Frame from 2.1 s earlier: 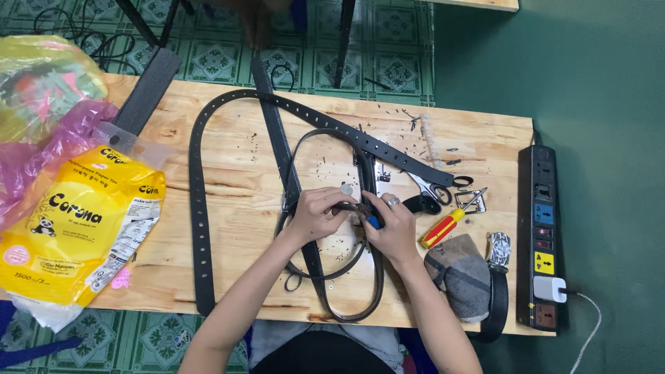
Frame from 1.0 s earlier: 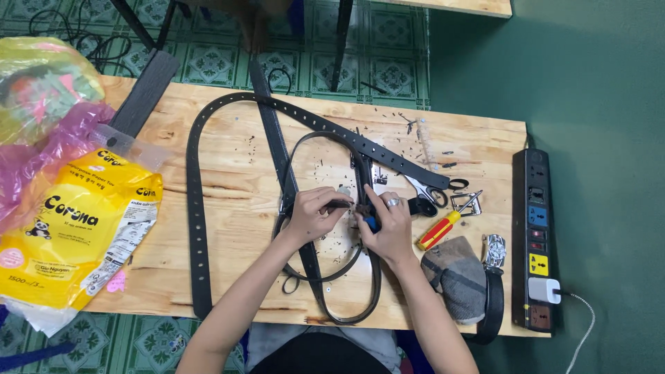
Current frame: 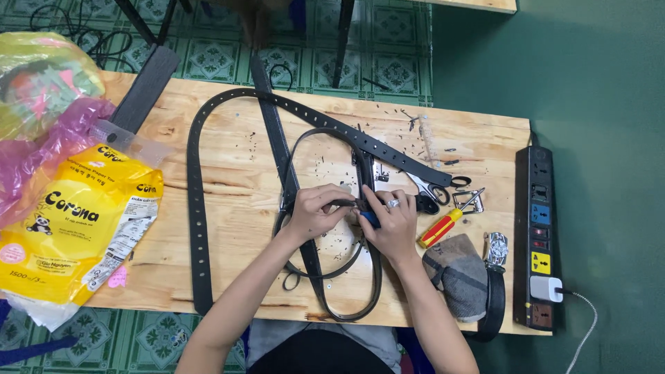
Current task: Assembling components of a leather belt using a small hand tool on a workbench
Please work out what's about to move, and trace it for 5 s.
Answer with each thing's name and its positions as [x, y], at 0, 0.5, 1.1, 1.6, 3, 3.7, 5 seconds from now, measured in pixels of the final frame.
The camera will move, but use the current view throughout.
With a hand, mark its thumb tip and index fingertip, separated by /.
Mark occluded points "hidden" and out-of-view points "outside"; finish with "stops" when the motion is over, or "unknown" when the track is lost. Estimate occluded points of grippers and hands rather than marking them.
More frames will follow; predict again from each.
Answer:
left hand: [352, 202]/[354, 199] [345, 196]/[349, 195] [348, 194]/[353, 193] [345, 191]/[349, 192] [344, 195]/[351, 191] [345, 193]/[351, 191] [344, 190]/[349, 192]

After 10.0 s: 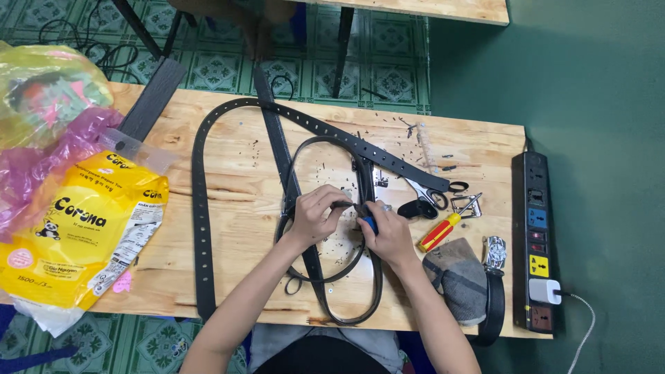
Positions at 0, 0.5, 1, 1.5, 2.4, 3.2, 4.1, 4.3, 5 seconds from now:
right hand: [358, 220]/[365, 205] [368, 211]/[376, 196] [357, 217]/[363, 195] [357, 218]/[364, 202] [366, 210]/[377, 199] [357, 216]/[364, 199] [357, 219]/[368, 207] [362, 212]/[372, 202] [356, 217]/[363, 197]

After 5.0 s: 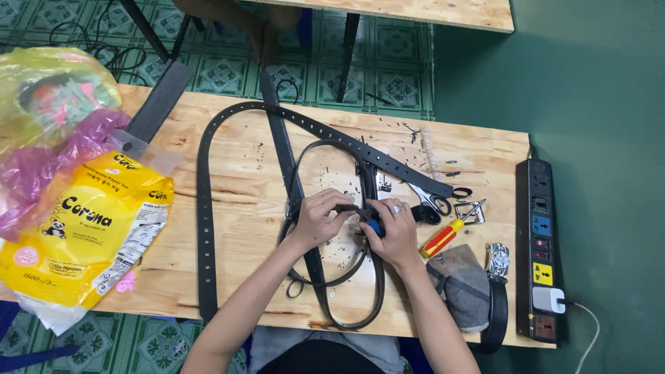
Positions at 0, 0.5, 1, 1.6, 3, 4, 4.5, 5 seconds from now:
left hand: [357, 205]/[353, 209] [357, 205]/[354, 208] [355, 203]/[354, 208] [355, 202]/[351, 205] [357, 211]/[361, 205] [358, 219]/[356, 214] stops
right hand: [359, 221]/[367, 201] [360, 224]/[371, 211] [357, 222]/[370, 210] [360, 219]/[370, 203] [360, 223]/[366, 212] [361, 229]/[360, 216] stops

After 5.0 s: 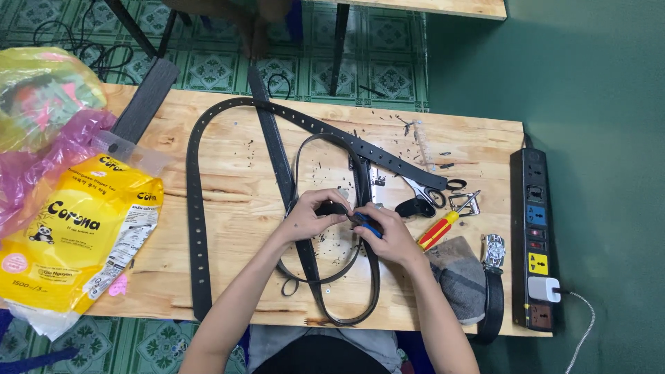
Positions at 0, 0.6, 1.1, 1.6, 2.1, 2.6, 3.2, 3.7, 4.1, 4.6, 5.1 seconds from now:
thin black leather belt with buckle: [330, 209] [329, 209] [323, 195] [328, 199] [333, 210] [333, 208] [326, 200] stops
left hand: [350, 216]/[349, 211] [350, 217]/[348, 210] [340, 199]/[335, 188] [343, 197]/[338, 190] [348, 210]/[354, 202] [344, 205]/[352, 198] [342, 197]/[345, 188] [343, 195]/[344, 190] [340, 192]/[344, 188] [340, 192]/[347, 180] [338, 193]/[346, 192]
right hand: [354, 225]/[352, 213] [352, 226]/[352, 211] [356, 218]/[363, 203] [355, 215]/[365, 204] [355, 217]/[364, 202] [356, 212]/[364, 196] stops

